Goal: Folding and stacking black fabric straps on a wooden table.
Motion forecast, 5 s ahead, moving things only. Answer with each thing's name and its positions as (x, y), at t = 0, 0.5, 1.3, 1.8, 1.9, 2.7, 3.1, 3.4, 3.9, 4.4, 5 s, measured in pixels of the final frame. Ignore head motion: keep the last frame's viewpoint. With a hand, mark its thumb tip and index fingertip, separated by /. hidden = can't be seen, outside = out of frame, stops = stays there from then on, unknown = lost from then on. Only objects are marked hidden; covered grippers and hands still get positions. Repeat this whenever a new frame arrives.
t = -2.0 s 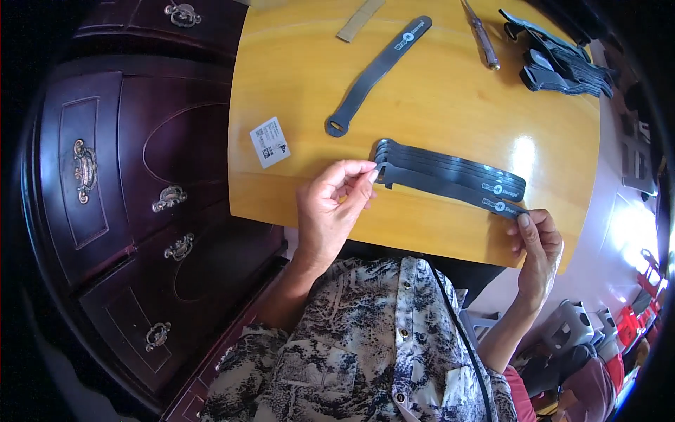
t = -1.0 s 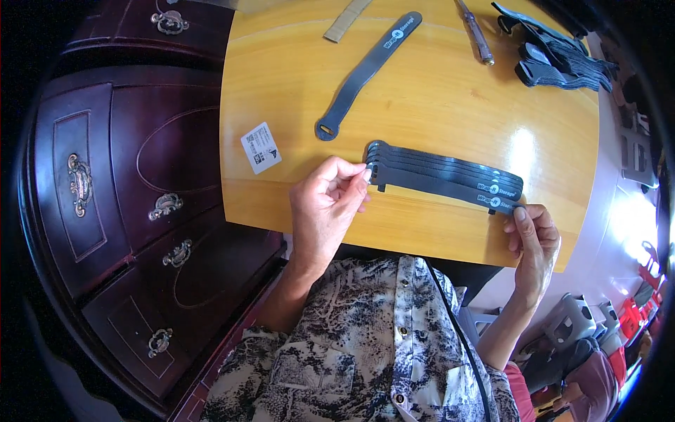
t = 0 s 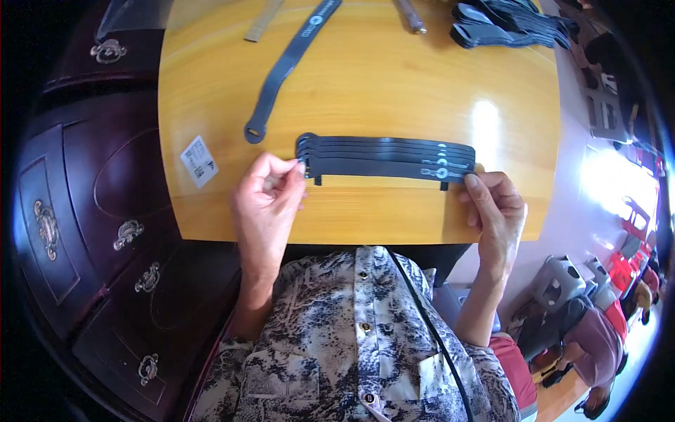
black fabric strap: (385, 169) (403, 167) (414, 166) (410, 162) (409, 163) (382, 167) (375, 169) (394, 162) (411, 167) (460, 179) (460, 179)
thin bundle of black straps: (285, 65) (285, 65) (285, 65) (285, 65) (285, 65) (285, 65) (285, 65) (285, 65) (285, 65) (310, 57) (299, 67)
left hand: (303, 166)/(296, 175) (300, 166)/(296, 173) (300, 167)/(295, 174) (297, 164)/(293, 171) (297, 165)/(293, 172) (305, 157)/(301, 161) (351, 158)/(348, 152) (358, 155)/(358, 147) (347, 154)/(356, 150) (297, 127)/(277, 98) (270, 138)/(247, 107)
right hand: (473, 177)/(470, 182) (470, 175)/(471, 182) (470, 173)/(472, 184) (468, 169)/(471, 181) (467, 168)/(474, 179) (476, 160)/(480, 168) (411, 163)/(416, 163) (444, 143)/(450, 166) (467, 138)/(466, 163) (325, 156)/(350, 156) (308, 154)/(319, 137)

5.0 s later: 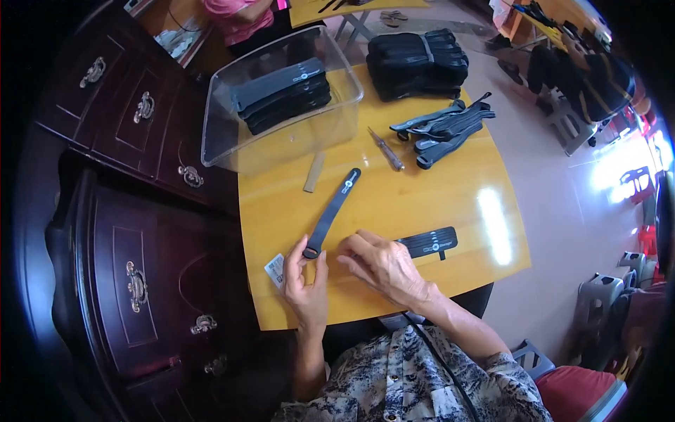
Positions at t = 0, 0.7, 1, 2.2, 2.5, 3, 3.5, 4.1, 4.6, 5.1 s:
thin bundle of black straps: (331, 212) (344, 210) (351, 212) (359, 215) (358, 212) (356, 214) (361, 216) (364, 220) (359, 217) (346, 210)
black fabric strap: hidden hidden hidden hidden hidden hidden hidden (365, 249) (359, 229) (350, 237)
left hand: (320, 259)/(304, 239) (342, 260)/(326, 235) (351, 260)/(342, 236) (366, 259)/(360, 244) (365, 259)/(364, 245) (364, 264)/(357, 251) (357, 261)/(349, 259) (354, 258)/(351, 254) (348, 257)/(349, 252) (346, 258)/(348, 254)
right hand: (346, 263)/(350, 252) (346, 259)/(350, 248) (358, 259)/(362, 250) (377, 256)/(381, 253) (374, 257)/(381, 253) (374, 259)/(380, 255) (363, 260)/(373, 256) (372, 254)/(376, 253) (353, 274)/(351, 234) (357, 232)/(343, 228)

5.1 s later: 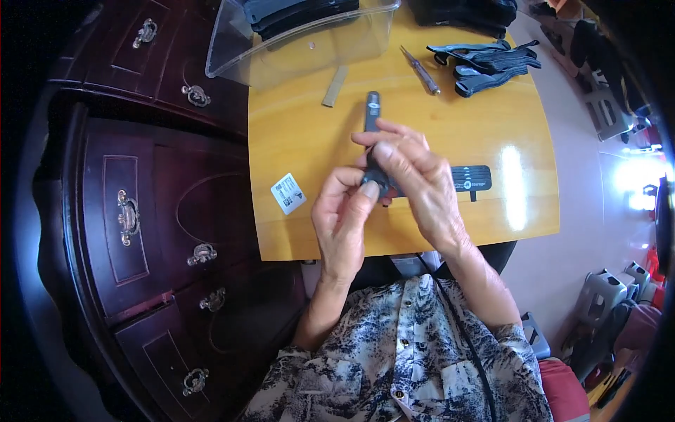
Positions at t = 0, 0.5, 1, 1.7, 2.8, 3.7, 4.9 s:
thin bundle of black straps: (372, 121) (335, 156) (343, 127) (316, 150) (328, 134) stops
black fabric strap: (373, 156) (429, 180) (496, 214) (464, 229) (434, 226) (424, 227) (432, 199)
left hand: (367, 181)/(369, 177) (319, 219)/(319, 219) (325, 168)/(323, 169) (307, 201)/(303, 197) (319, 179)/(315, 177) (373, 219)/(372, 217) (373, 209)/(368, 206)

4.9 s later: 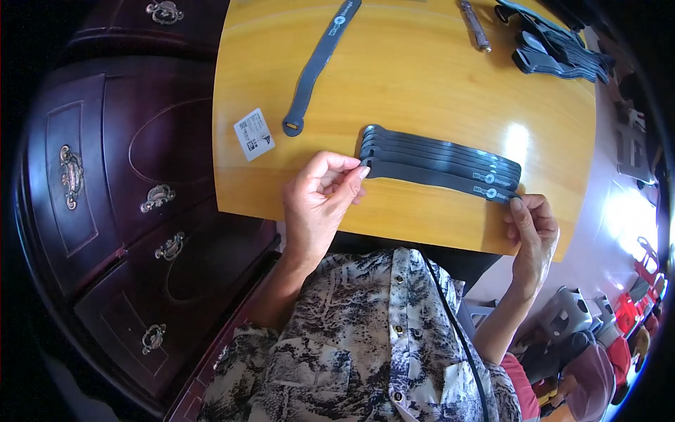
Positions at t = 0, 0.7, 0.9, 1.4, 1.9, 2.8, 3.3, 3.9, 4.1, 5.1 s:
left hand: (362, 172)/(356, 166) (365, 165)/(357, 161) (364, 163)/(357, 163) (364, 163)/(355, 165) (367, 161)/(356, 165) (359, 160)/(348, 164) (358, 161)/(347, 164) (357, 159)/(346, 161) (357, 156)/(346, 154) (402, 170)/(407, 162)

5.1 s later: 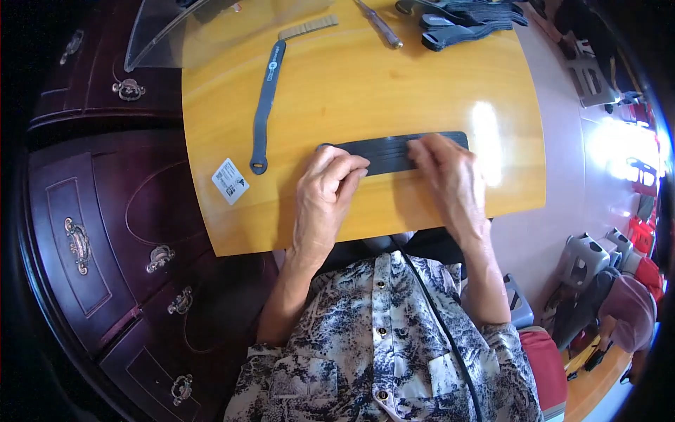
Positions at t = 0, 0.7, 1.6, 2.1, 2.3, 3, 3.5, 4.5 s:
thin bundle of black straps: (265, 105) (265, 105) (268, 102) (267, 139) (270, 137) (288, 141) (292, 137) (283, 135)
black fabric strap: (392, 165) (399, 159) (406, 159) stops
left hand: (361, 174)/(362, 166) (340, 185)/(349, 171) (273, 167)/(254, 152) (258, 194)/(233, 177) (271, 207)/(254, 187) (315, 206)/(300, 194) (319, 205)/(304, 192) (314, 200)/(306, 191)
right hand: (416, 146)/(424, 152) (455, 138)/(460, 154) (322, 176)/(334, 173) (271, 190)/(272, 177) (276, 203)/(277, 190) (330, 203)/(326, 191) (333, 202)/(334, 190) (328, 193)/(325, 185)

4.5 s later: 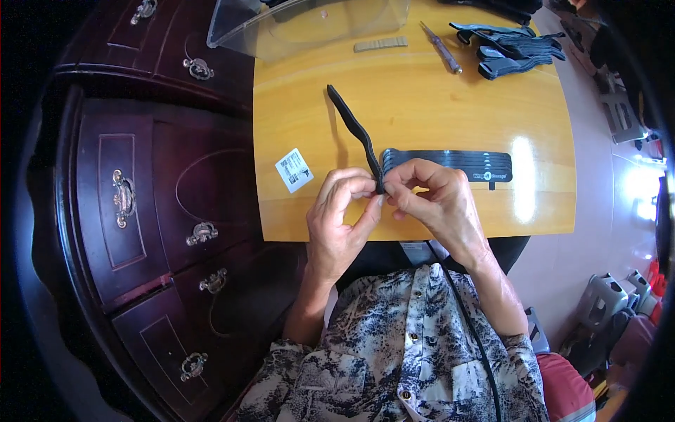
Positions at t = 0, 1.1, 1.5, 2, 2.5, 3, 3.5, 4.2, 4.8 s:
thin bundle of black straps: (360, 134) (377, 129) (339, 132) (335, 132) (354, 136) (355, 139) (347, 127) (362, 127) (330, 136)
left hand: (377, 198)/(373, 187) (362, 191)/(356, 183) (362, 190)/(356, 183) (363, 197)/(354, 187) (362, 195)/(353, 188) (356, 200)/(350, 191) (352, 196)/(347, 190) (361, 200)/(352, 192) (333, 193)/(336, 188)
right hand: (394, 191)/(390, 185) (370, 190)/(382, 187) (375, 189)/(379, 182) (375, 194)/(379, 191) (367, 191)/(380, 194) (362, 202)/(374, 199) (363, 190)/(366, 194) (363, 194)/(376, 190) (351, 195)/(359, 175)

